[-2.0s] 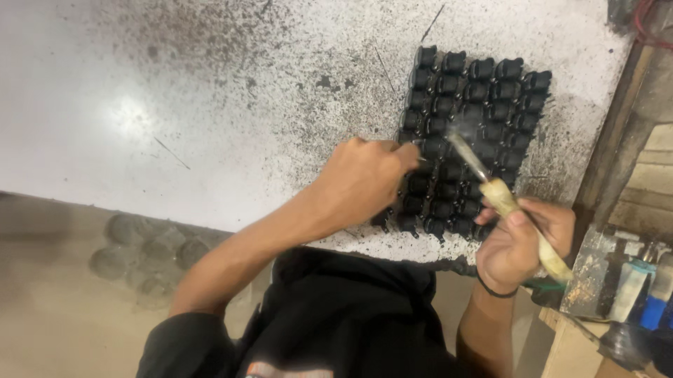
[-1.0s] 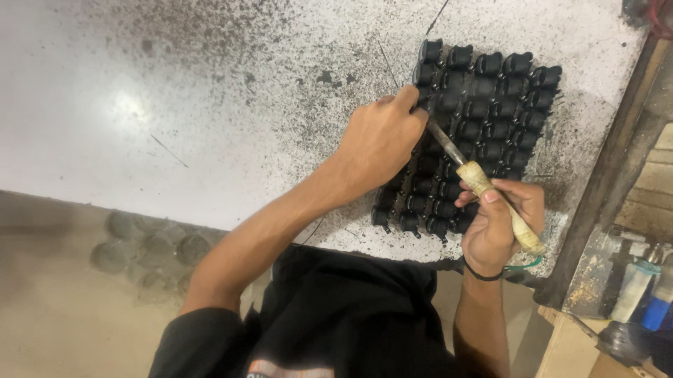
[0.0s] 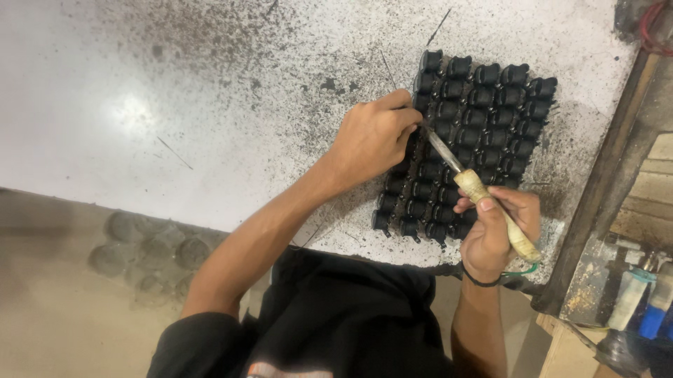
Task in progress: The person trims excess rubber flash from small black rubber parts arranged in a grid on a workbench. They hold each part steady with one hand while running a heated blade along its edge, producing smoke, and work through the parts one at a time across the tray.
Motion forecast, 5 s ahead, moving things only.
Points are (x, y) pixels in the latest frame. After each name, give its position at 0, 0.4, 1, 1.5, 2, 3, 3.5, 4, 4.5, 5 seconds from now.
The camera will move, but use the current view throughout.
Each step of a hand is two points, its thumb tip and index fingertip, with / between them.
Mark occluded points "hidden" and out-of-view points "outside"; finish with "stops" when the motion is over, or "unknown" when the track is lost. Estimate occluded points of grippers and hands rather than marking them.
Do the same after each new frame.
heated tool with cream handle and metal tip: (475, 190) (516, 186) (480, 169) (480, 166) (481, 167) (535, 144) (493, 135) stops
left hand: (410, 127)/(414, 123) (421, 137)/(428, 133) (405, 109)/(419, 101) (416, 101)/(420, 102) (415, 109)/(421, 103) (457, 84)/(478, 84) (408, 82)/(425, 75) (423, 77)/(422, 79) (422, 84)/(420, 85) (427, 73)/(430, 73)
right hand: (490, 199)/(494, 193) (534, 198)/(538, 191) (491, 178)/(501, 170) (493, 176)/(500, 168) (496, 176)/(502, 168) (553, 157)/(560, 150) (506, 142)/(514, 136) (508, 140)/(512, 137) (513, 141)/(517, 138) (511, 140)/(518, 133)

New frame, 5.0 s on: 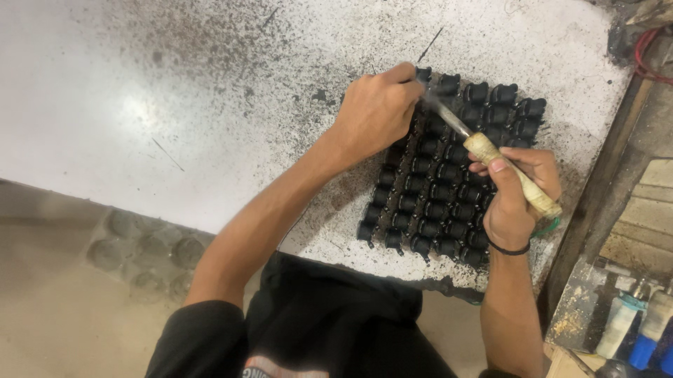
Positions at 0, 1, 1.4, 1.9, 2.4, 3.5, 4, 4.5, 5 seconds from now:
heated tool with cream handle and metal tip: (486, 151) (491, 135) (491, 136) (494, 135) (490, 134) (511, 138) (514, 140) (512, 138) (547, 152)
left hand: (418, 90)/(422, 89) (413, 73)/(431, 68) (424, 75)/(424, 78) (423, 75)/(427, 76) (430, 66)/(426, 70) (458, 71)/(459, 75) (457, 79)/(449, 84) (456, 71)/(456, 75) (458, 78)/(457, 67)
right hand: (501, 159)/(509, 152) (506, 145)/(512, 142) (507, 142)/(513, 136) (511, 141)/(514, 141) (504, 141)/(510, 138) (525, 144)/(530, 139) (533, 143)/(535, 142) (529, 145)/(534, 140) (563, 163)/(570, 155)

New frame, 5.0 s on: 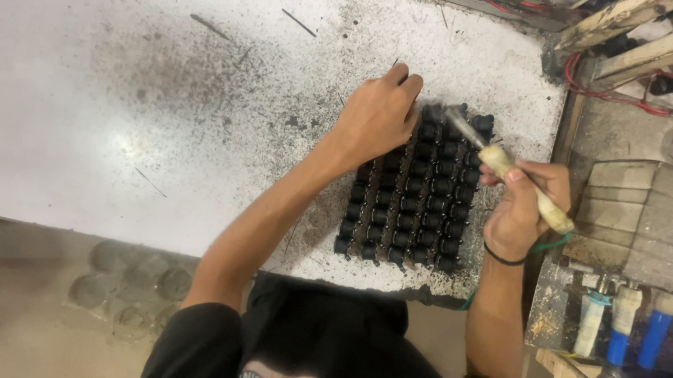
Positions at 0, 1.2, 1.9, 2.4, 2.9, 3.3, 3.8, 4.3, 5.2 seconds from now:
heated tool with cream handle and metal tip: (501, 163) (470, 173) (473, 174) (466, 174) (481, 176) (462, 192) (464, 193) (463, 194) (488, 197)
left hand: (415, 101)/(413, 92) (406, 116)/(410, 119) (406, 117)/(404, 123) (407, 119)/(411, 121) (412, 115)/(419, 102) (391, 145)/(399, 144) (398, 144)/(398, 145) (394, 142)/(399, 146) (402, 144)/(404, 133)
right hand: (516, 172)/(521, 164) (484, 180)/(488, 176) (487, 180)/(492, 176) (480, 181)/(486, 175) (500, 184)/(502, 176) (477, 199)/(481, 195) (482, 199)/(483, 197) (479, 202)/(483, 197) (504, 209)/(507, 204)

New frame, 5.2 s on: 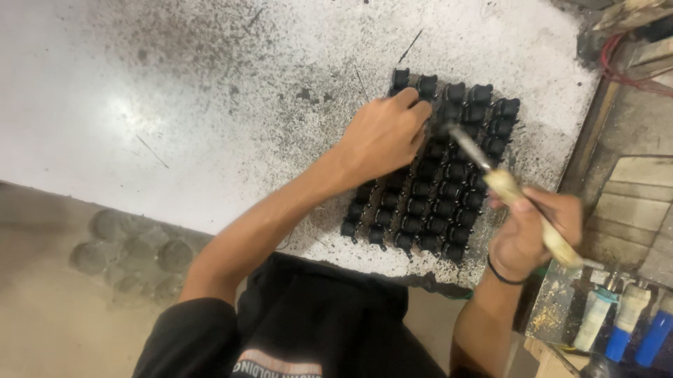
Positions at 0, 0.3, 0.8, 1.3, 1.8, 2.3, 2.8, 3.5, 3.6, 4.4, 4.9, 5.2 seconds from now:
heated tool with cream handle and metal tip: (505, 187) (476, 202) (473, 202) (473, 204) (473, 204) (469, 205) (473, 230) (468, 223) (467, 222) (461, 227) (470, 227) (498, 230)
left hand: (418, 125)/(422, 113) (397, 148)/(416, 138) (406, 148)/(406, 148) (409, 153)/(403, 154) (405, 146)/(405, 149) (405, 145)/(410, 141) (394, 156)/(409, 142) (398, 175)/(401, 171) (396, 174)/(401, 173) (399, 170)/(398, 170) (399, 173)/(402, 169) (403, 177)/(406, 167)
right hand: (521, 200)/(524, 195) (494, 211)/(498, 206) (489, 212)/(492, 208) (490, 213)/(494, 208) (491, 214)/(498, 208) (483, 215)/(489, 213) (489, 243)/(499, 233) (484, 233)/(491, 226) (484, 231)/(487, 227) (473, 238)/(481, 232) (482, 241)/(492, 233) (509, 244)/(515, 236)

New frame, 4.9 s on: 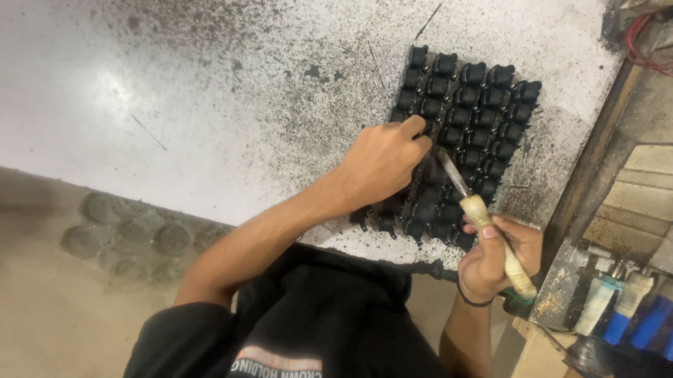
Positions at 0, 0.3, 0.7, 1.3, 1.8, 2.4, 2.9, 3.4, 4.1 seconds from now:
heated tool with cream handle and metal tip: (478, 214) (508, 218) (463, 237) (460, 235) (466, 233) (466, 234) (465, 235) (470, 235) (453, 253)
left hand: (408, 158)/(411, 153) (415, 162)/(419, 152) (393, 168)/(421, 148) (402, 182)/(401, 177) (400, 186)/(401, 180) (396, 181)/(403, 174) (398, 181)/(403, 174) (399, 175)/(411, 165) (389, 201)/(397, 193)
right hand: (491, 229)/(502, 221) (520, 232)/(525, 224) (475, 251)/(484, 243) (474, 248)/(483, 241) (484, 247)/(489, 237) (478, 248)/(486, 242) (478, 249)/(487, 242) (487, 250)/(493, 243) (464, 267)/(474, 259)

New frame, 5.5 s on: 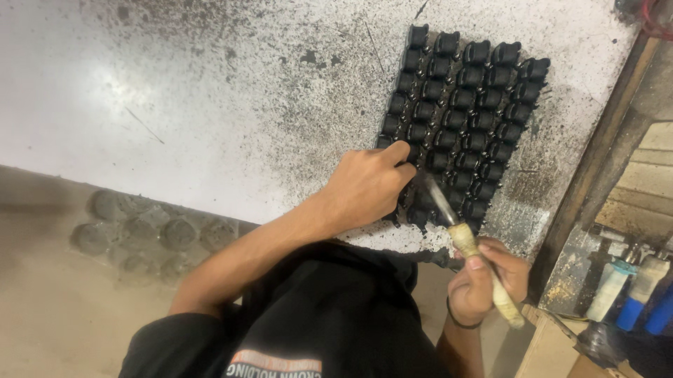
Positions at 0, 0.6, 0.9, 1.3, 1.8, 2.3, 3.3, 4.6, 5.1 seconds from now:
heated tool with cream handle and metal tip: (466, 243) (462, 262) (449, 266) (451, 268) (452, 267) (456, 264) (453, 268) (444, 267) (455, 292)
left hand: (394, 184)/(399, 180) (381, 208)/(401, 180) (384, 216)/(397, 192) (385, 215)/(396, 196) (403, 228)/(395, 199) (387, 211)/(395, 198) (386, 212)/(393, 200) (377, 234)/(389, 207) (367, 230)/(390, 210)
right hand: (476, 258)/(486, 252) (478, 279)/(489, 269) (461, 284)/(474, 275) (466, 283)/(474, 275) (467, 285)/(476, 274) (473, 278)/(480, 267) (462, 286)/(472, 281) (455, 288)/(467, 277) (473, 311)/(486, 304)

